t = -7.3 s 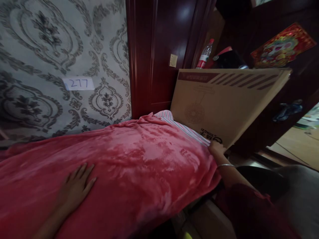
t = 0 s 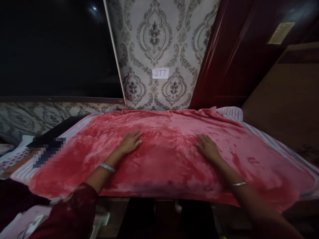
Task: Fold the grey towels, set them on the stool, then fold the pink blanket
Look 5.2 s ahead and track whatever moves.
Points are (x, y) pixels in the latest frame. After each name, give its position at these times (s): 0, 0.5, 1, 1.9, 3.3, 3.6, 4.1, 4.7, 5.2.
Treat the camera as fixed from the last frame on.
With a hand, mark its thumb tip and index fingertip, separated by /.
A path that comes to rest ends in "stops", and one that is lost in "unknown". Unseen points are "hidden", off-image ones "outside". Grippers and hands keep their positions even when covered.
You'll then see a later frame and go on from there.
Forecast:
pink fleece blanket: (167, 154) (167, 154) (163, 154) (161, 153) (164, 156) (161, 158) (160, 156) stops
left hand: (140, 141)/(141, 133) (149, 145)/(152, 138) (145, 142)/(146, 141) (145, 142)/(146, 142) (144, 143)/(146, 141) (119, 144)/(123, 142) (107, 143)/(110, 144) (101, 144)/(106, 143) (91, 145)/(95, 144)
right hand: (198, 143)/(197, 136) (182, 149)/(181, 142) (188, 146)/(185, 143) (179, 142)/(177, 144) stops

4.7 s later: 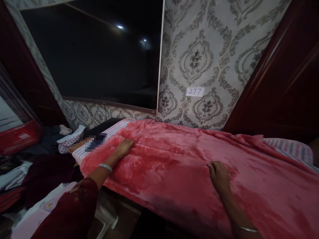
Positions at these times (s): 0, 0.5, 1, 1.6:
left hand: (132, 144)/(135, 144) (124, 143)/(127, 143) (122, 141)/(124, 141) (116, 138)/(120, 137)

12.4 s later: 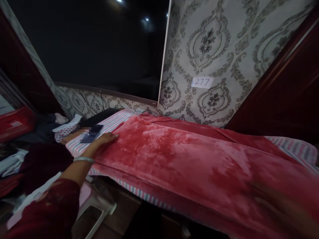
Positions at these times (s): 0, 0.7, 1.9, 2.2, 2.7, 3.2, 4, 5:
pink fleece blanket: hidden (185, 156) (182, 157) (183, 161) (187, 160) (188, 163) (191, 164) (194, 168)

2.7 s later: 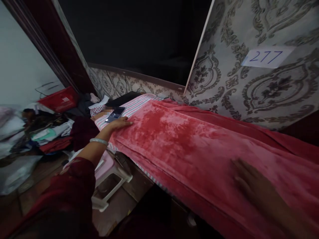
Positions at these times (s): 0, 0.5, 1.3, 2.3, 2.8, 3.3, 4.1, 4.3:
pink fleece blanket: (212, 159) (213, 165) (216, 167) (220, 173) (207, 158) (196, 157) (197, 151) (197, 154)
left hand: (133, 123)/(129, 120) (128, 127)/(123, 129) (123, 128)/(120, 126) (126, 126)/(121, 123) unknown
right hand: (235, 178)/(230, 164) (233, 212)/(222, 193) (253, 224)/(241, 209) (271, 214)/(259, 198) (214, 143)/(210, 135) (226, 132)/(225, 133) (228, 127)/(228, 128) (225, 130)/(225, 131)

